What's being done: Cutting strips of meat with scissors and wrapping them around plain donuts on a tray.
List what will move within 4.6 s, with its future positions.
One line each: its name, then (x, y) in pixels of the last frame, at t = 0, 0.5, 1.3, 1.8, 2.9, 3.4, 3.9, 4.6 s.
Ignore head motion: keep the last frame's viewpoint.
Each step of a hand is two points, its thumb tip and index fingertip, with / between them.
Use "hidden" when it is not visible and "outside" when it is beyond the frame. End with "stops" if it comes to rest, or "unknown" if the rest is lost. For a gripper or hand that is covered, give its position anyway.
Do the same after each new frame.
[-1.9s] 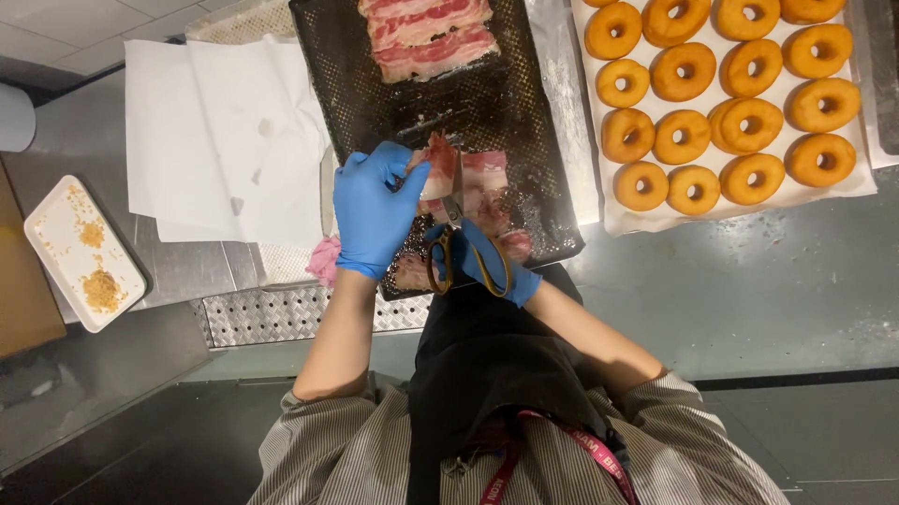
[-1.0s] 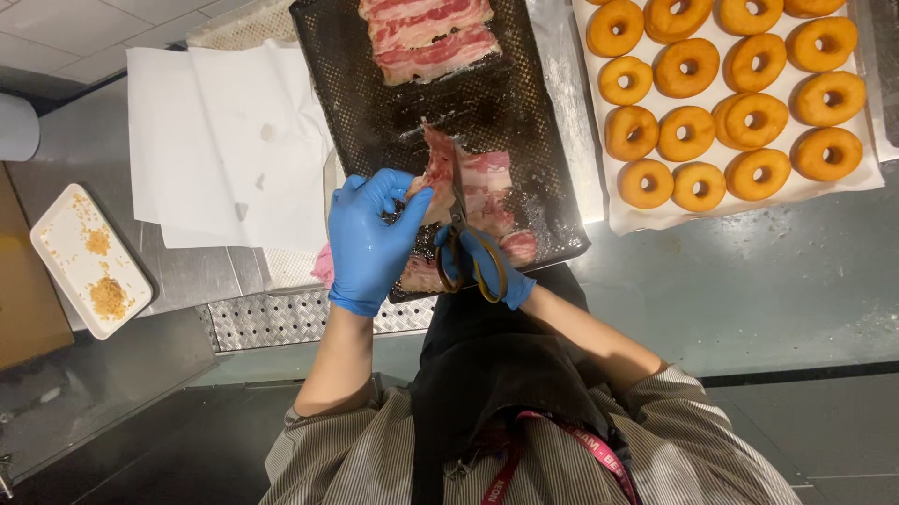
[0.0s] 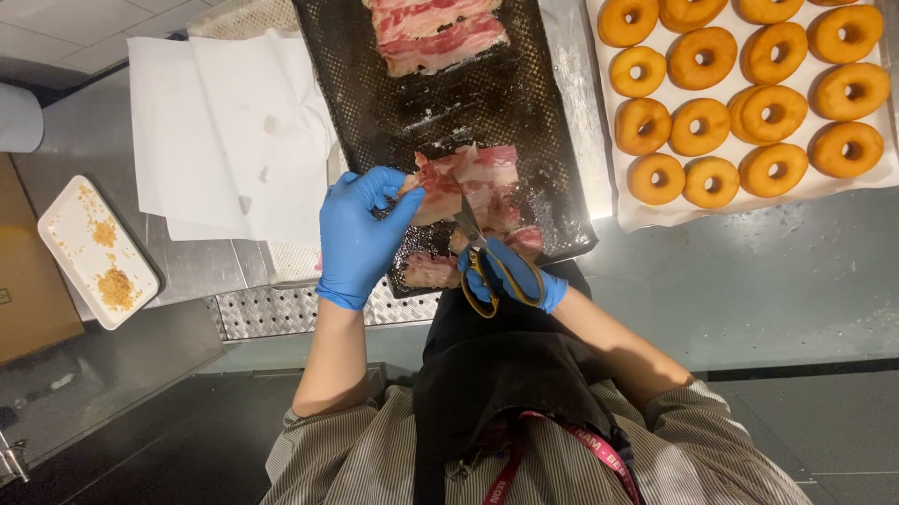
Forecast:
yellow-handled scissors: (478, 243) (469, 229) (583, 210) (602, 210) (466, 217) (479, 221) (538, 194) (567, 193)
bacon strip: (441, 188) (441, 197) (480, 168) (480, 168) hidden hidden hidden hidden
bacon strip: (444, 46) (444, 46) (444, 46) (453, 20) (392, 205) (435, 205) (443, 167) (435, 167)
bacon strip: (435, 17) (435, 17) (435, 17) (435, 17) (435, 17) (435, 17) (435, 17) outside
left hand: (418, 192)/(404, 184) (424, 206)/(414, 201) (426, 107)/(413, 110) (426, 48)/(410, 54) (417, 175)/(399, 171) (421, 184)/(404, 180) (427, 146)/(405, 139) (393, 32)/(371, 37)
right hand: (488, 244)/(463, 270) (469, 232)/(459, 255) (578, 209)/(567, 222) (591, 214)/(577, 221) (473, 216)/(443, 229) (471, 229)/(472, 243) (522, 198)/(517, 208) (551, 198)/(543, 209)

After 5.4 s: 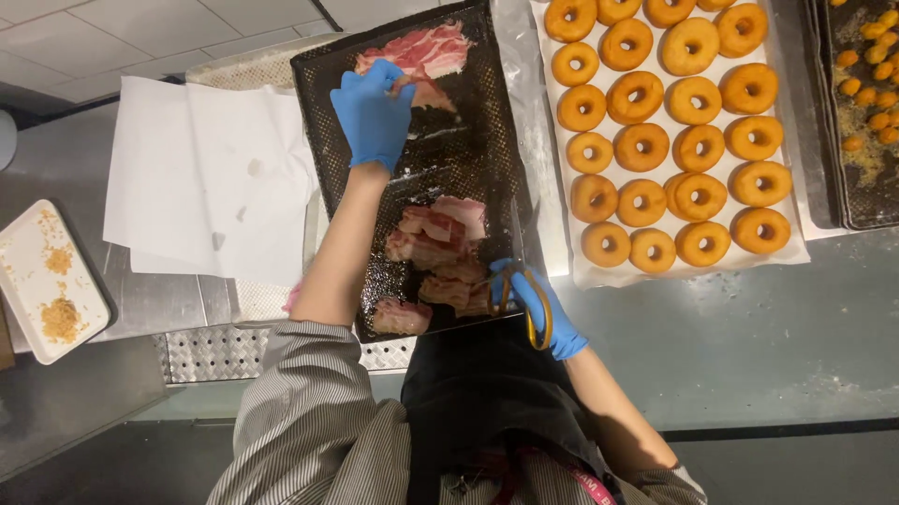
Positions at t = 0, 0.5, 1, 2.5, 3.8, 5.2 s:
yellow-handled scissors: (523, 269) (450, 285) (456, 275) (474, 264) (516, 253) (429, 264)
bacon strip: (420, 90) (420, 218) (430, 243) (433, 229) (443, 213) hidden
bacon strip: (428, 56) (428, 56) (428, 56) (428, 56) (436, 54) (414, 220)
left hand: (413, 87)/(400, 83) (396, 208)/(384, 201) (416, 240)/(404, 234) (412, 259)/(405, 253) (426, 40)/(411, 43) (390, 233)/(372, 232)
right hand: (514, 276)/(494, 268) (453, 304)/(426, 304) (454, 277)/(439, 295) (467, 286)/(459, 271) (523, 257)/(494, 270) (441, 272)/(412, 280)

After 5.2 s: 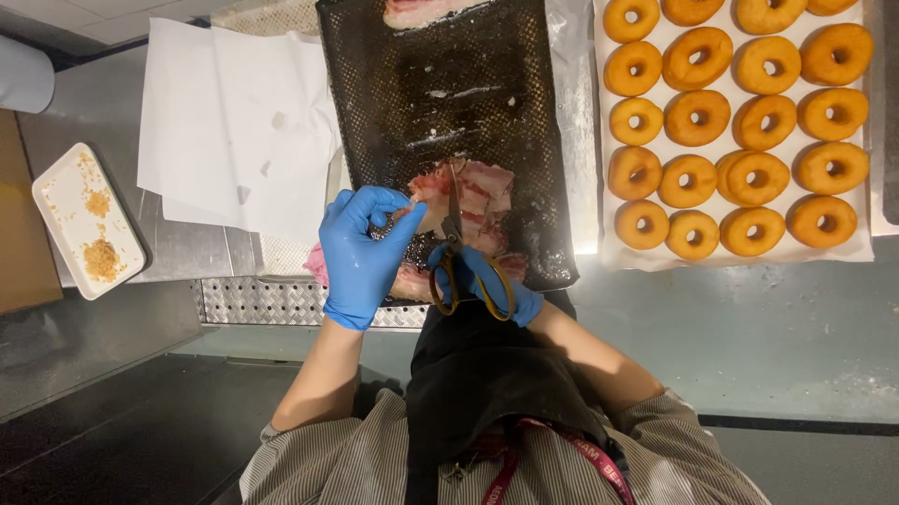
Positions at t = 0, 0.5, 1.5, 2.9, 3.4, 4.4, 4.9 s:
yellow-handled scissors: (455, 241) (470, 241) (549, 244) (538, 241) (469, 257) (530, 232) (586, 153)
bacon strip: (445, 198) (451, 204) (489, 206) (465, 190) hidden hidden hidden
bacon strip: (428, 11) (428, 11) (428, 11) outside (417, 188) (443, 210) (501, 215)
left hand: (420, 210)/(401, 208) (426, 217)/(410, 212) (465, 208)/(451, 207) outside (411, 177)/(393, 173) (435, 225)/(423, 216) (380, 195)/(353, 177)
right hand: (467, 251)/(436, 257) (458, 248)/(458, 266) (546, 240)/(533, 256) (539, 244)/(520, 250) (475, 267)/(446, 279) (517, 241)/(515, 245) (577, 163)/(583, 158)

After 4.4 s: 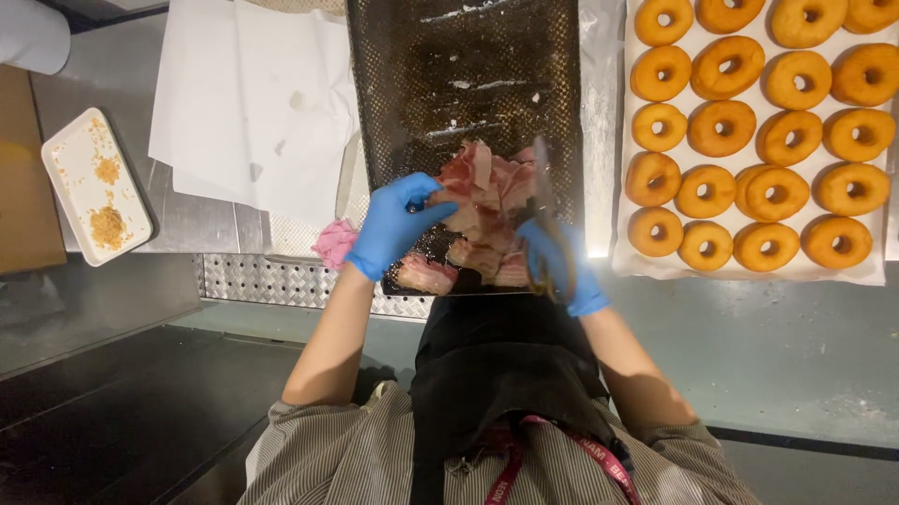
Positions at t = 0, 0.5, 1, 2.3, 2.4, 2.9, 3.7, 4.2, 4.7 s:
yellow-handled scissors: (544, 222) (598, 155) (615, 177) (540, 256) (629, 253) (646, 183) (583, 192) stops
pink cloth: (336, 244) (336, 244) (320, 207) (410, 196) (361, 184) (389, 208) (449, 255) (416, 260) (458, 238)
bacon strip: (466, 187) (540, 169) stops
left hand: (450, 207)/(439, 197) (395, 174)/(370, 155) (323, 219)/(313, 205) (414, 196)/(404, 209) (369, 182)/(363, 171) (393, 216)/(404, 224) (447, 266)/(462, 233) (448, 232)/(428, 204) (414, 309)/(428, 288)
right hand: (530, 229)/(527, 234) (588, 163)/(594, 159) (589, 188)/(591, 185) (538, 286)/(544, 247) (615, 242)/(638, 229) (644, 179)/(648, 163) (463, 186)/(454, 210) (429, 234)/(430, 230) (495, 206)/(477, 230)

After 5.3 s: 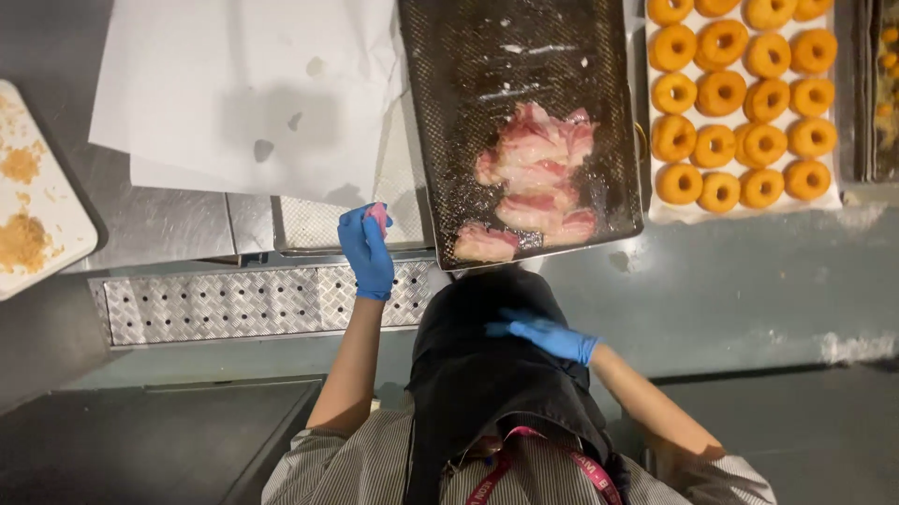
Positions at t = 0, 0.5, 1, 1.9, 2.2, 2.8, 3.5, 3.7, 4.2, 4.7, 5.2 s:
pink cloth: (377, 219) (376, 188) (327, 196) stops
short bacon piece: hidden hidden hidden hidden hidden hidden (509, 121) (511, 128) (562, 126) (624, 121) (608, 129)
short bacon piece: hidden hidden hidden hidden hidden (534, 129) (503, 137) (504, 140) (566, 117) (567, 123) (633, 127)
left hand: (370, 217)/(379, 209) (378, 180)/(370, 175) (377, 148)/(339, 128) (409, 181)/(403, 169) (505, 169)/(505, 156) (505, 118)/(496, 114) (516, 129)/(506, 122) (510, 139)/(504, 130) (511, 132)/(505, 127) (495, 138)/(485, 134) (544, 139)/(536, 136)
right hand: (514, 332)/(494, 330) (574, 351)/(593, 349) (619, 341)/(641, 339) (591, 274)/(590, 260) (591, 242)/(584, 229) (538, 149)/(535, 129) (522, 134)/(517, 126) (519, 140)/(517, 130) (584, 128)/(584, 123) (641, 120)/(641, 118) (633, 105)/(641, 100)

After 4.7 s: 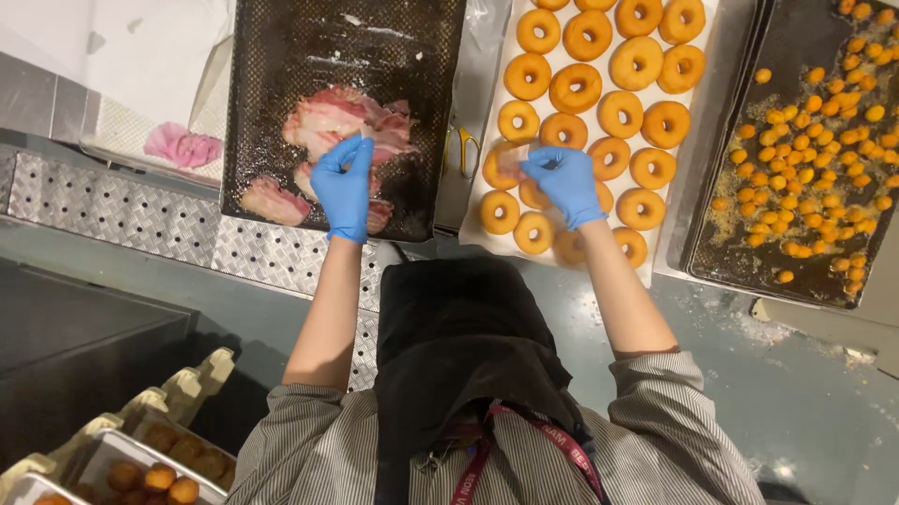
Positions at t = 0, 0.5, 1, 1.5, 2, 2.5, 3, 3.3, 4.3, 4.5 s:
short bacon piece: (514, 160) (504, 164) (499, 173) stops
short bacon piece: (377, 142) (435, 162) (529, 197) (498, 219) (463, 213) stops
short bacon piece: hidden hidden hidden hidden hidden (349, 117) (364, 123) (354, 121) (447, 127) (447, 127)
left hand: (367, 143)/(362, 136) (416, 157)/(411, 151) (498, 187)/(493, 180) (481, 224)/(469, 221) (340, 163)/(331, 156) (348, 130)/(334, 133) (348, 115)/(342, 120) (343, 115)/(339, 111) (438, 133)/(447, 110) (442, 140)/(446, 134)
right hand: (525, 162)/(528, 160) (526, 147)/(536, 144) (532, 191)/(526, 190) (513, 207)/(514, 194) (476, 180)/(480, 174) (418, 159)/(422, 148) (387, 132)/(390, 114) (356, 119)/(360, 109) (454, 114)/(460, 113) (457, 113)/(463, 110)

